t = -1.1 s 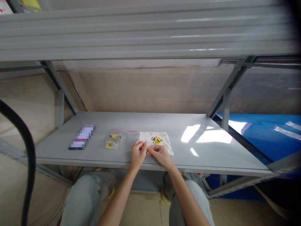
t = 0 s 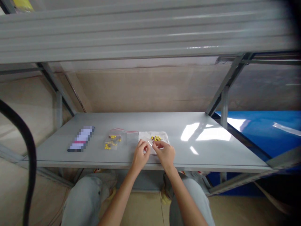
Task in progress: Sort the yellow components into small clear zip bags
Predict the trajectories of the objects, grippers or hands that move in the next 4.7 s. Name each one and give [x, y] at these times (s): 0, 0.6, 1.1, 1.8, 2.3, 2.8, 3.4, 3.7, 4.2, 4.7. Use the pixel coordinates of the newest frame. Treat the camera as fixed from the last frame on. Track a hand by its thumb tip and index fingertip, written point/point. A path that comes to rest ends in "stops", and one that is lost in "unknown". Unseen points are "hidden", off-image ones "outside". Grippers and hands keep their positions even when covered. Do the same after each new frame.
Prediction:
small clear zip bag: [150, 144] [146, 144] [148, 144] [151, 132] [157, 137] [160, 141] stops
pile of yellow components: [156, 139] [156, 139] [156, 139] [155, 140] [164, 140] [161, 140] [158, 139] stops
left hand: [149, 146]/[150, 150] [147, 147]/[149, 151] [153, 160]/[155, 141] [158, 131]/[153, 127] [162, 142]/[147, 126] [165, 147]/[156, 134] [162, 147]/[157, 136] [161, 147]/[158, 136] [160, 146]/[157, 137] [158, 146]/[155, 137]
right hand: [154, 143]/[154, 143] [153, 146]/[145, 143] [148, 148]/[146, 143] [163, 134]/[152, 136] [171, 135]/[167, 134] [171, 137]/[167, 138] [169, 137]/[170, 134] [161, 140]/[165, 135] [164, 139]/[168, 133] [166, 138]/[164, 135]

